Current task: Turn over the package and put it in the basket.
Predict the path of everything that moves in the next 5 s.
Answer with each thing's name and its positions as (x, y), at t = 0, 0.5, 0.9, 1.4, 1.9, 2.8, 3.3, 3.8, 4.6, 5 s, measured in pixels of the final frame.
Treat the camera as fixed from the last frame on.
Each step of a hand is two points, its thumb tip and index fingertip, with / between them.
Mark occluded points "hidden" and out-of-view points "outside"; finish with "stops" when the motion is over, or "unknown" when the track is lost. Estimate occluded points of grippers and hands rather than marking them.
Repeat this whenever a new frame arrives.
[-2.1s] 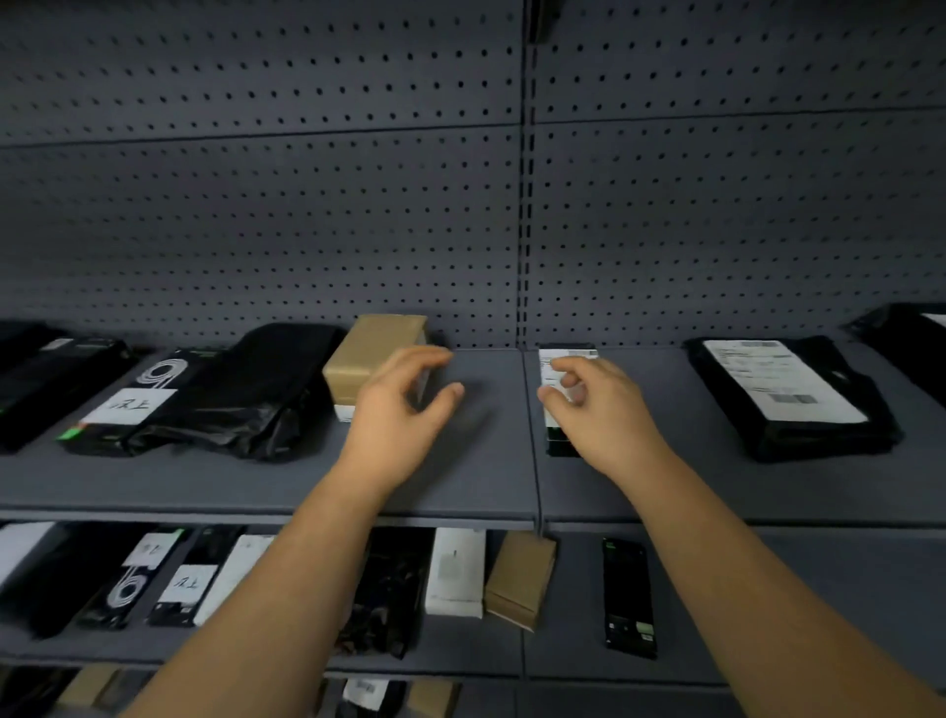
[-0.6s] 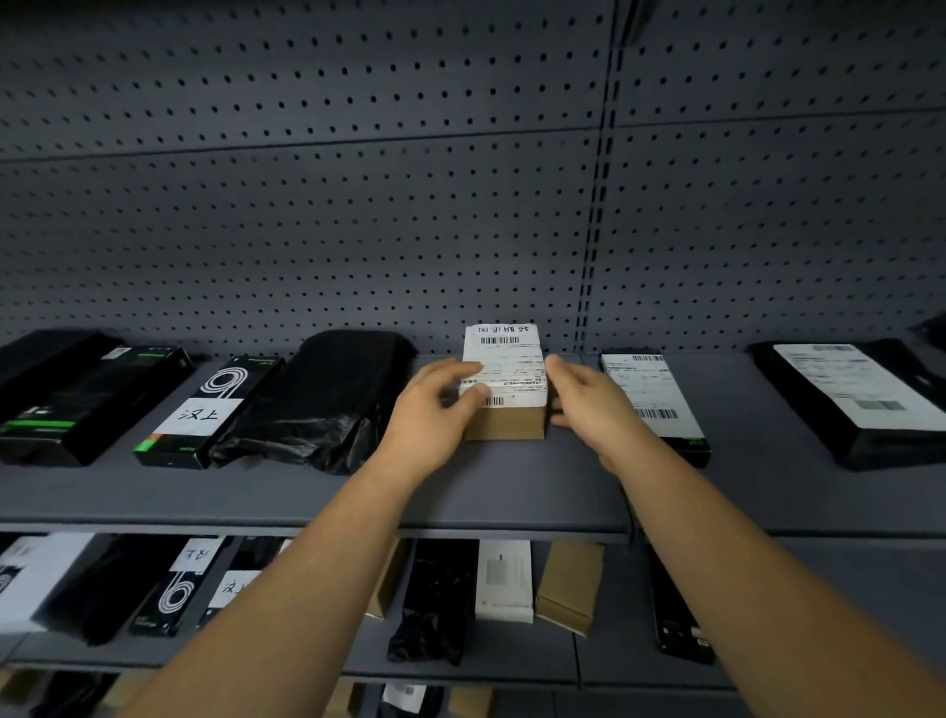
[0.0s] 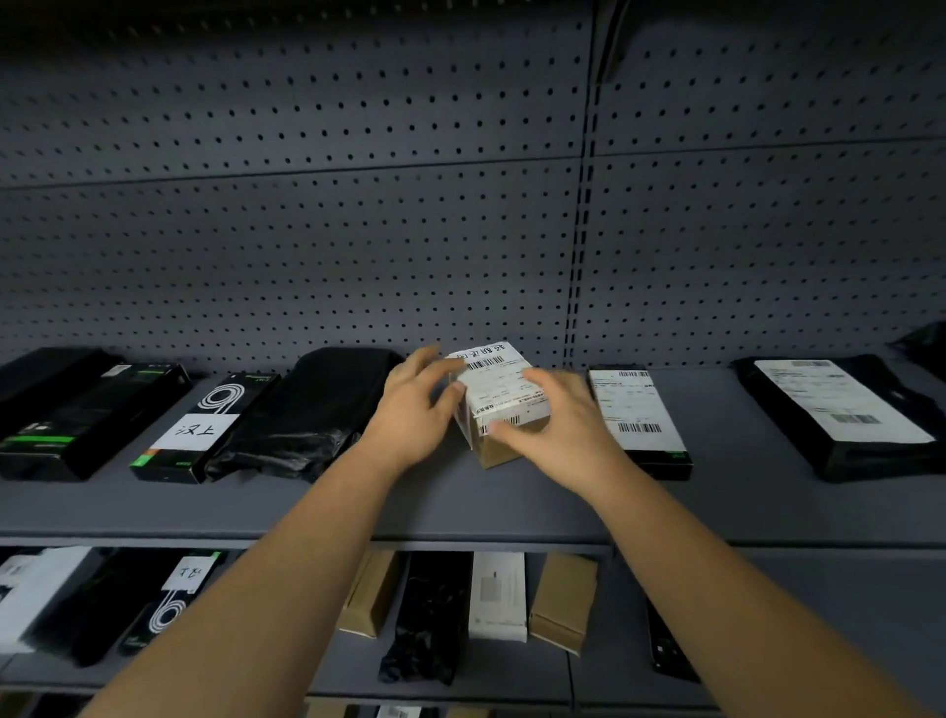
small cardboard box with white label: (498, 400) (497, 398) (489, 399) (495, 407) (484, 364) (521, 607) hidden hidden hidden hidden
left hand: (458, 384)/(461, 362) (446, 381)/(445, 374) (461, 385)/(438, 371) (444, 393)/(448, 403) (431, 406)/(440, 389) (482, 554)/(505, 477) unknown
right hand: (491, 421)/(523, 370) (534, 412)/(556, 369) (549, 380)/(564, 365) (529, 397)/(517, 413) (515, 419)/(511, 383) (646, 654)/(653, 598) unknown

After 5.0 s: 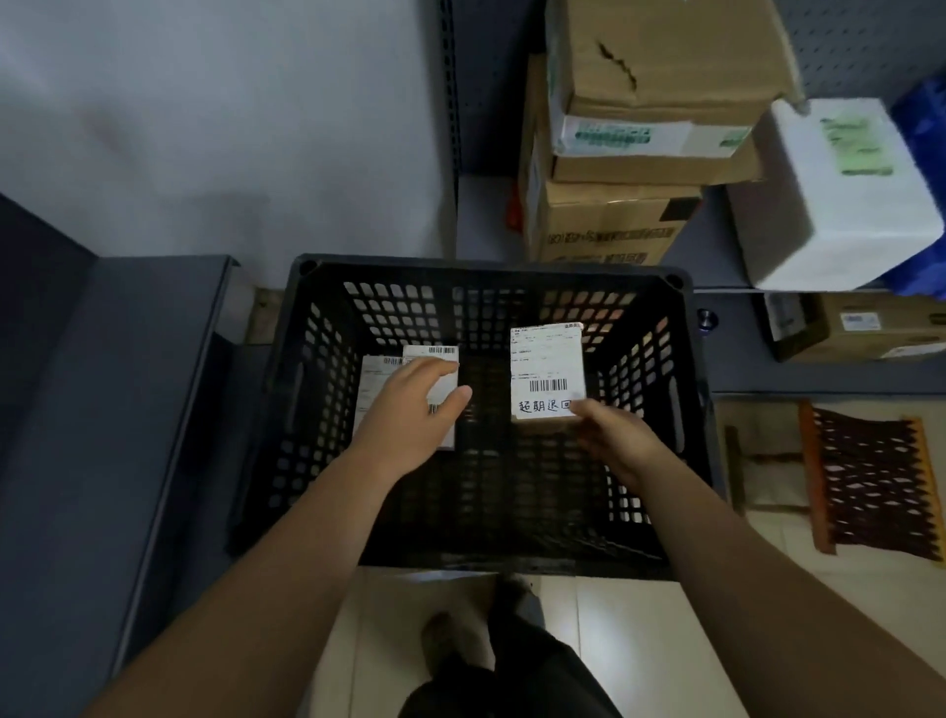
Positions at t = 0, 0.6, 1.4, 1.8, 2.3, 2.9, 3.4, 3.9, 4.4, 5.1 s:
small cardboard box with white label: (547, 376) (572, 386) (587, 380) (608, 506) outside hidden hidden hidden hidden hidden
left hand: (466, 389)/(458, 365) (481, 384)/(476, 369) (480, 401)/(476, 383) (407, 451)/(389, 409) unknown
right hand: (568, 408)/(562, 410) (584, 407)/(583, 407) (560, 410)/(604, 373) (516, 425)/(522, 362) unknown

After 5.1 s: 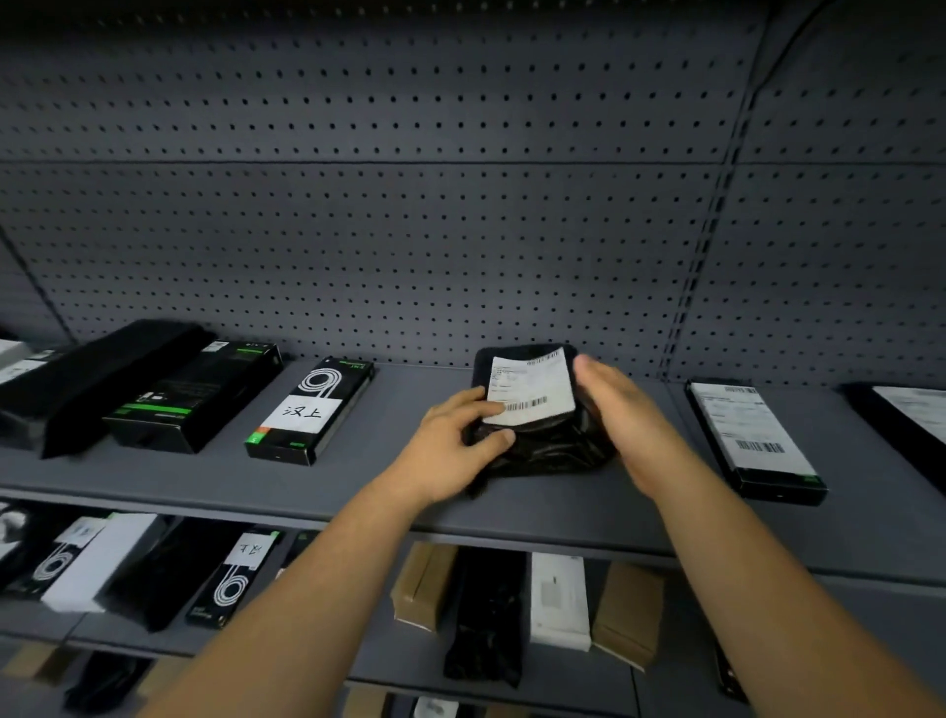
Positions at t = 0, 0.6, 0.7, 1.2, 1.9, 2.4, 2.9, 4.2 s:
wrinkled black plastic mailer: (537, 410) (507, 414) (509, 401) (501, 351) (515, 368) (519, 405) (538, 408) (538, 408)
slim black cable box: (310, 407) (310, 407) (310, 407) (310, 407) (310, 407) (310, 407) (308, 407) (352, 403)
left hand: (506, 437)/(505, 409) (474, 430)/(471, 424) (473, 431)/(471, 411) (456, 442)/(443, 387) (477, 444)/(462, 383) (465, 426)/(451, 397) (272, 448)/(266, 404) (318, 434)/(323, 407)
right hand: (572, 358)/(560, 363) (533, 449)/(530, 416) (533, 452)/(535, 407) (526, 445)/(536, 382) (539, 434)/(570, 369) (534, 420)/(555, 378) (308, 426)/(325, 397) (364, 421)/(372, 408)

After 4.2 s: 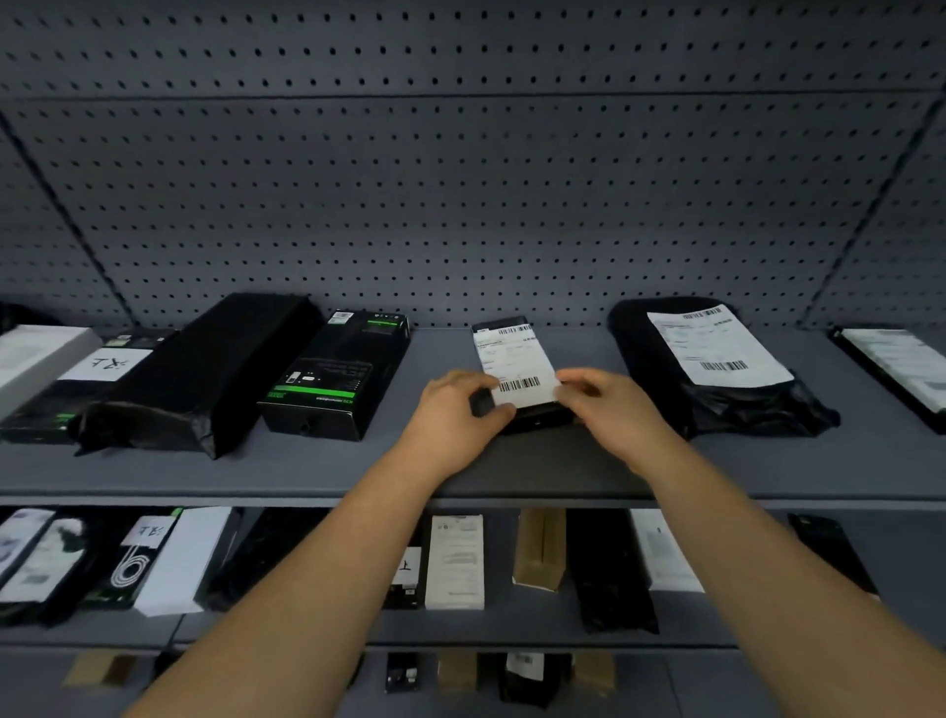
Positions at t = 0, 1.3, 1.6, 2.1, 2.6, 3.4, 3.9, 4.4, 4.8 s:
slim black cable box: (519, 372) (526, 308) (527, 348) (522, 375) stops
black box with green stripe: (338, 372) (338, 372) (338, 372) (338, 372) (346, 369) (356, 354) (373, 354) (381, 351) (378, 307)
left hand: (509, 407)/(496, 378) (511, 403)/(504, 332) (518, 417)/(511, 364) (441, 379)/(431, 348) (314, 422)/(291, 369) (337, 401)/(323, 359) (330, 386)/(336, 366) (333, 387)/(336, 361) (319, 348)/(296, 288)
right hand: (556, 390)/(552, 376) (555, 381)/(566, 348) (559, 397)/(553, 371) (530, 365)/(534, 342) (338, 380)/(357, 361) (361, 325)/(362, 349) (404, 370)/(405, 359) (382, 377)/(386, 365) (400, 354)/(406, 326)

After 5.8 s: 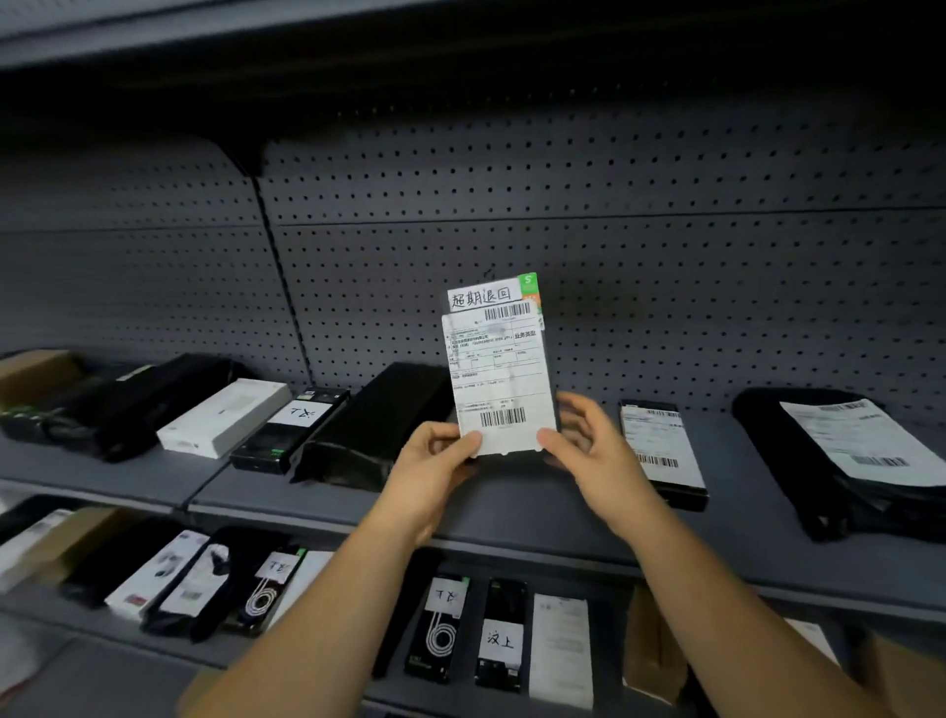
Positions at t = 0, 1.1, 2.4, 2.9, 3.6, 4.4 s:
black box with green stripe: (498, 367) (740, 463) hidden hidden hidden hidden
left hand: (476, 437)/(468, 436) (608, 506)/(620, 450) unknown
right hand: (539, 433)/(549, 394) (734, 581)/(739, 582) unknown

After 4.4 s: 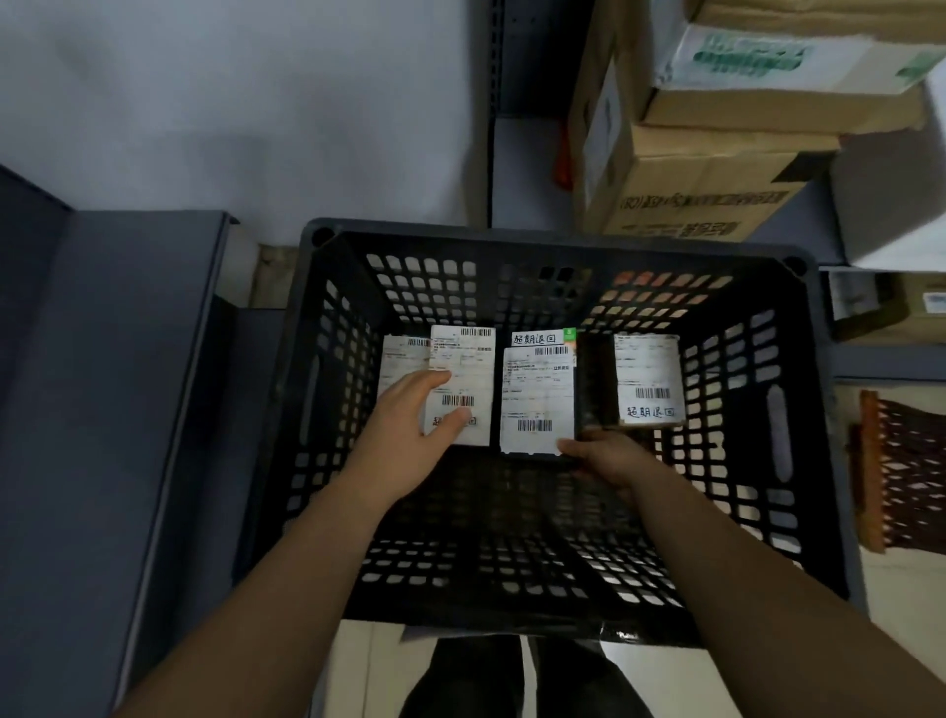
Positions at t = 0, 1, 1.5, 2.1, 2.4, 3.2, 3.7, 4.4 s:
black box with green stripe: (538, 392) (534, 396) (559, 613) hidden hidden hidden hidden hidden
left hand: (465, 409)/(451, 371) (462, 412)/(445, 368) (318, 518)/(264, 394) unknown
right hand: (557, 448)/(560, 445) (561, 421)/(576, 408) (490, 491)/(477, 366) unknown

